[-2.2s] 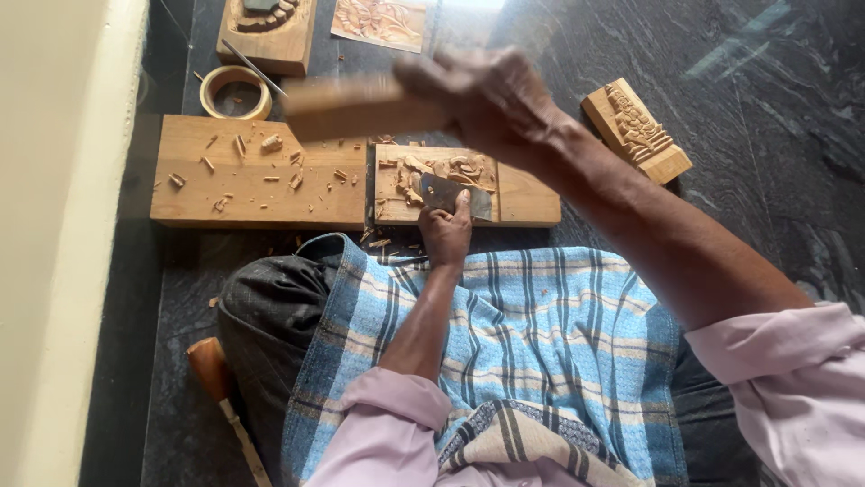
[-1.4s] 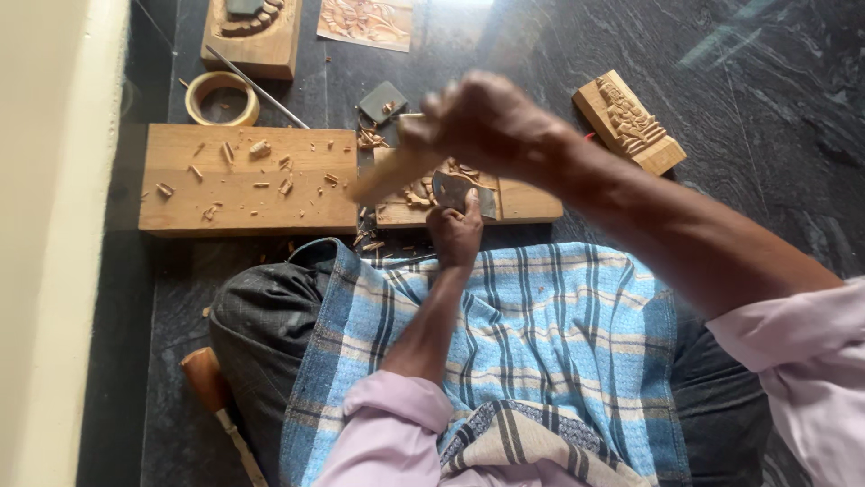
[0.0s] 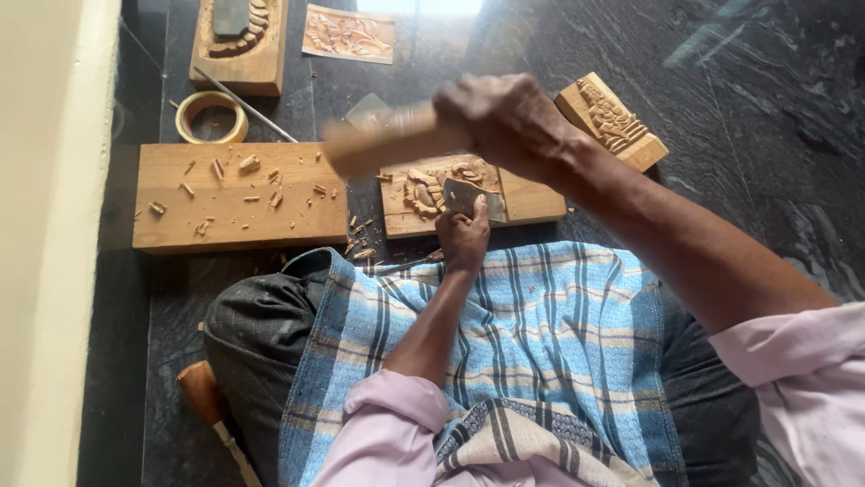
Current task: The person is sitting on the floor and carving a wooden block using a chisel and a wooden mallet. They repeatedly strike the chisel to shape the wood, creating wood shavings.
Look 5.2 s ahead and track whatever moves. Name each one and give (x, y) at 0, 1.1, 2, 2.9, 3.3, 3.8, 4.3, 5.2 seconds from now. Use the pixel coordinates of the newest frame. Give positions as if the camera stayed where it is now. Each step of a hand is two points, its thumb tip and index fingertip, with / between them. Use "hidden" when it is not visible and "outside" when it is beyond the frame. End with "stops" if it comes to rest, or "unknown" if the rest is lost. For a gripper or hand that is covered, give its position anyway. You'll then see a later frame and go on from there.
wooden mallet bar: (412, 135) (570, 167) (567, 183) (567, 183) (567, 183) (567, 183) (552, 198) (616, 139)
flat steel chisel blade: (473, 200) (353, 157) (279, 157) (265, 154) (259, 154) (293, 153) (305, 182) (300, 166)
partly carved wooden plank: (472, 193) (472, 193) (456, 199) (471, 200) (469, 198) (440, 198) (434, 192) (434, 192)
left hand: (482, 197)/(485, 206) (352, 150)/(344, 148) (275, 144)/(282, 144) (264, 140)/(271, 136) (260, 141)/(267, 136) (286, 135)/(279, 137) (292, 163)/(298, 158) (313, 139)/(312, 136)
right hand: (443, 120)/(450, 104) (560, 218)/(582, 189) (415, 240)/(407, 145) (493, 205)/(503, 215) (487, 209)/(527, 172) (490, 209)/(510, 172) (542, 238)/(570, 202) (597, 182)/(595, 177)

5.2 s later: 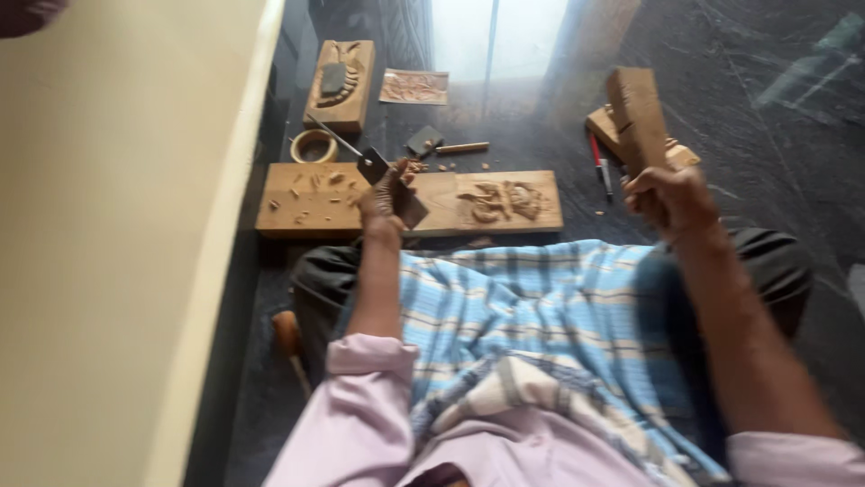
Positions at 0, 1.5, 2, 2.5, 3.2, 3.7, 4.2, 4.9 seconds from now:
wooden mallet bar: (643, 139) (658, 133) (657, 117) (631, 122) (625, 126) (644, 112) (645, 113) (599, 128)
flat steel chisel blade: (392, 187) (534, 174) (534, 170) (532, 170) (530, 171) (541, 164) (530, 168) (529, 169)
left hand: (403, 165)/(401, 165) (549, 172)/(556, 148) (550, 168)/(555, 146) (550, 168)/(555, 147) (547, 170)/(553, 148) (563, 158)/(567, 139) (545, 162)/(554, 141) (544, 164)/(549, 142)
right hand: (637, 181)/(636, 178) (636, 182)/(642, 173) (630, 167)/(659, 140) (604, 170)/(640, 137) (602, 172)/(629, 149) (618, 158)/(653, 124) (615, 159)/(648, 130) (588, 174)/(614, 139)

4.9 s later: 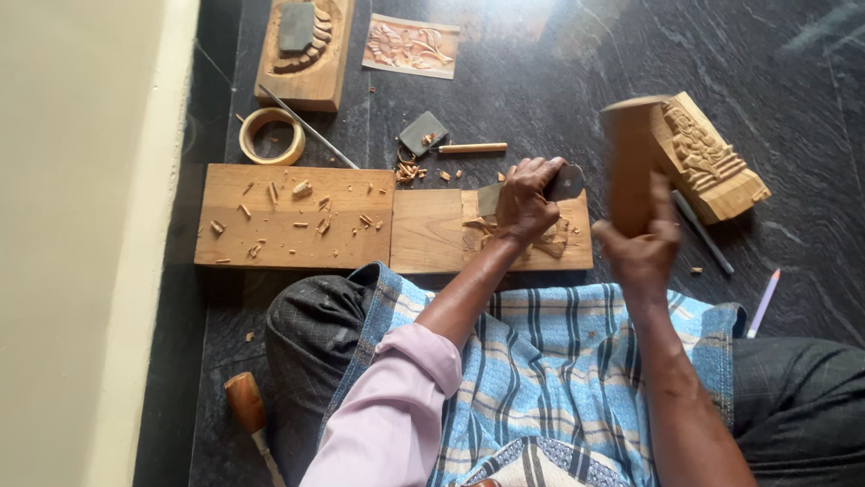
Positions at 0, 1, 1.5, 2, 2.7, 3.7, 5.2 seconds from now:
wooden mallet bar: (635, 183) (610, 185) (682, 167) (716, 163) (623, 176) (601, 186) (636, 168)
flat steel chisel blade: (530, 191) (522, 189) (516, 189) (523, 189) (524, 190) (522, 190) (512, 189)
left hand: (549, 188)/(561, 160) (543, 186)/(558, 160) (548, 182)/(553, 154) (545, 183)/(555, 157) (543, 188)/(557, 159) (546, 187)/(558, 162) (527, 185)/(539, 154)
right hand: (606, 224)/(649, 183) (592, 227)/(634, 176) (623, 204)/(678, 166) (645, 202)/(709, 170) (602, 221)/(643, 174) (599, 223)/(623, 183) (591, 221)/(640, 168)

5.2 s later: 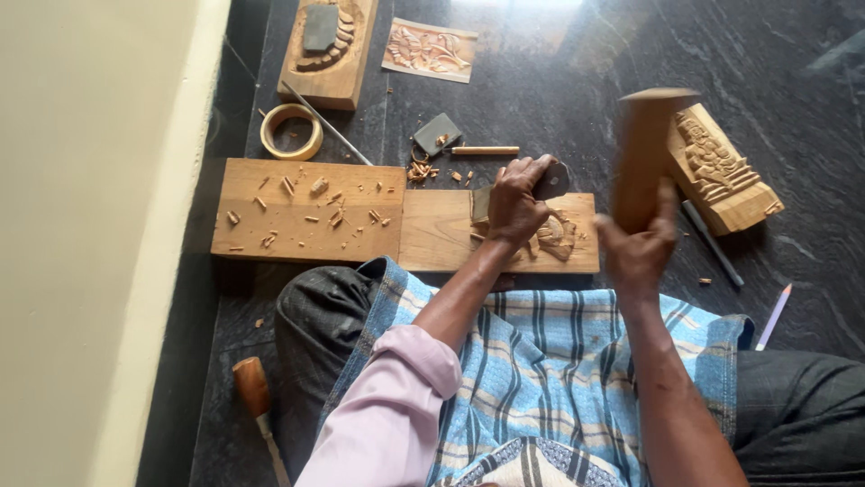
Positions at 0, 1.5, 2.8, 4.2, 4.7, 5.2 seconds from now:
wooden mallet bar: (643, 173) (629, 176) (714, 166) (597, 182) (674, 158) (602, 184)
left hand: (536, 187)/(549, 158) (554, 185)/(568, 157) (562, 184)/(565, 158) (563, 187)/(561, 159) (554, 188)/(556, 155) (544, 184)/(554, 157)
right hand: (598, 224)/(647, 173) (608, 217)/(663, 168) (649, 205)/(714, 178) (592, 226)/(624, 171) (616, 205)/(665, 167) (588, 235)/(634, 173)

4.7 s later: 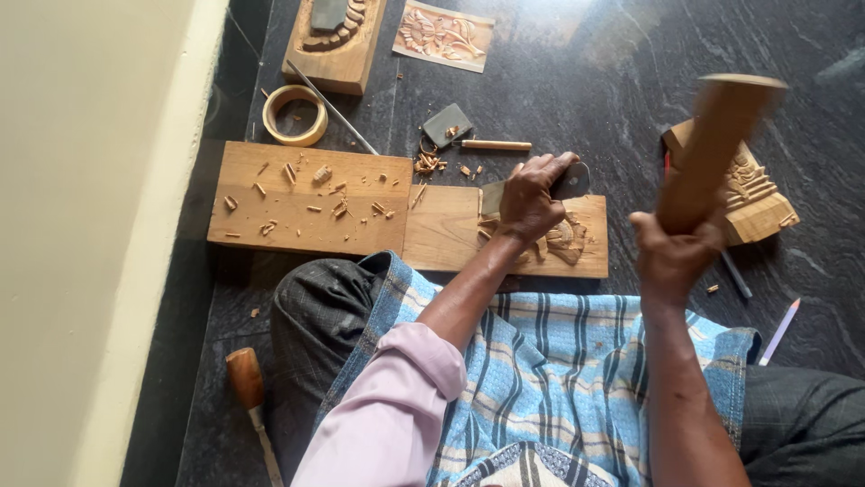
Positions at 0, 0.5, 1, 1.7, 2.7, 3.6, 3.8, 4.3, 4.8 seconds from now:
wooden mallet bar: (703, 168) (622, 189) (720, 187) (715, 173) (751, 152) (647, 167) (622, 176) (681, 170) (613, 202)
flat steel chisel blade: (534, 189) (534, 190) (563, 205) (547, 189) (545, 189) (537, 192) (537, 193) (536, 198) (532, 205)
left hand: (570, 190)/(575, 156) (559, 186)/(572, 157) (602, 199)/(608, 168) (563, 188)/(578, 150) (565, 184)/(579, 147) (556, 190)/(568, 158) (558, 192)/(572, 158) (561, 198)/(572, 167) (565, 199)/(572, 172)
right hand: (637, 213)/(692, 176) (603, 241)/(657, 179) (651, 222)/(704, 194) (641, 214)/(701, 181) (669, 202)/(732, 173) (627, 224)/(663, 177) (623, 219)/(646, 206) (632, 224)/(678, 186) (598, 254)/(636, 197)

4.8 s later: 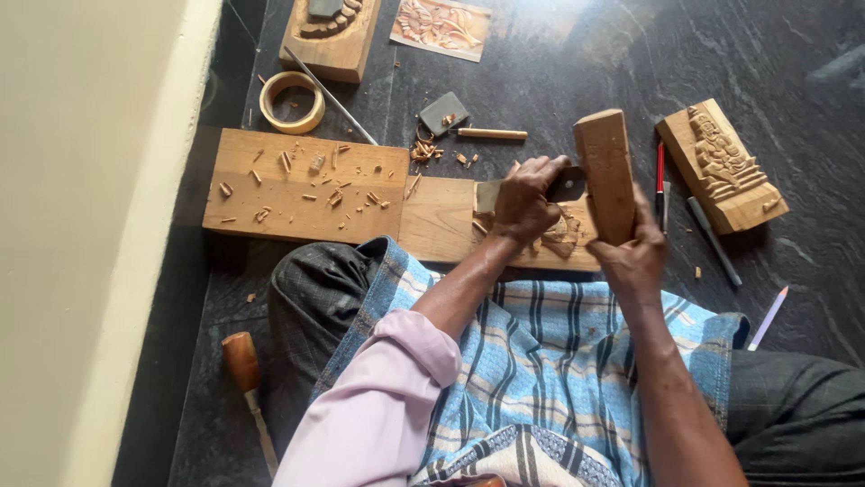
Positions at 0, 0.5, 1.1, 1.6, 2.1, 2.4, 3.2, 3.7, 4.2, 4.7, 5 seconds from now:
wooden mallet bar: (610, 187) (612, 192) (702, 170) (707, 158) (710, 149) (712, 146) (633, 163) (735, 154) (617, 166) (678, 169) (678, 168)
flat steel chisel blade: (530, 191) (530, 191) (546, 191) (542, 181) (544, 179) (540, 180) (539, 182) (551, 182) (537, 180) (537, 184) (531, 185)
left hand: (562, 185)/(570, 158) (558, 187)/(566, 157) (581, 183)/(584, 162) (561, 181)/(575, 148) (561, 179)/(578, 145) (557, 178)/(573, 144) (563, 180)/(570, 149) (569, 178)/(584, 147) (556, 180)/(571, 150) stops
right hand: (595, 239)/(632, 182) (599, 236)/(647, 187) (637, 213)/(682, 189) (632, 202)/(686, 176) (636, 195)/(700, 165) (634, 189)/(701, 157) (610, 208)/(655, 171) (655, 199)/(725, 167) (616, 211)/(659, 154) (615, 213)/(673, 171) (613, 207)/(683, 171)

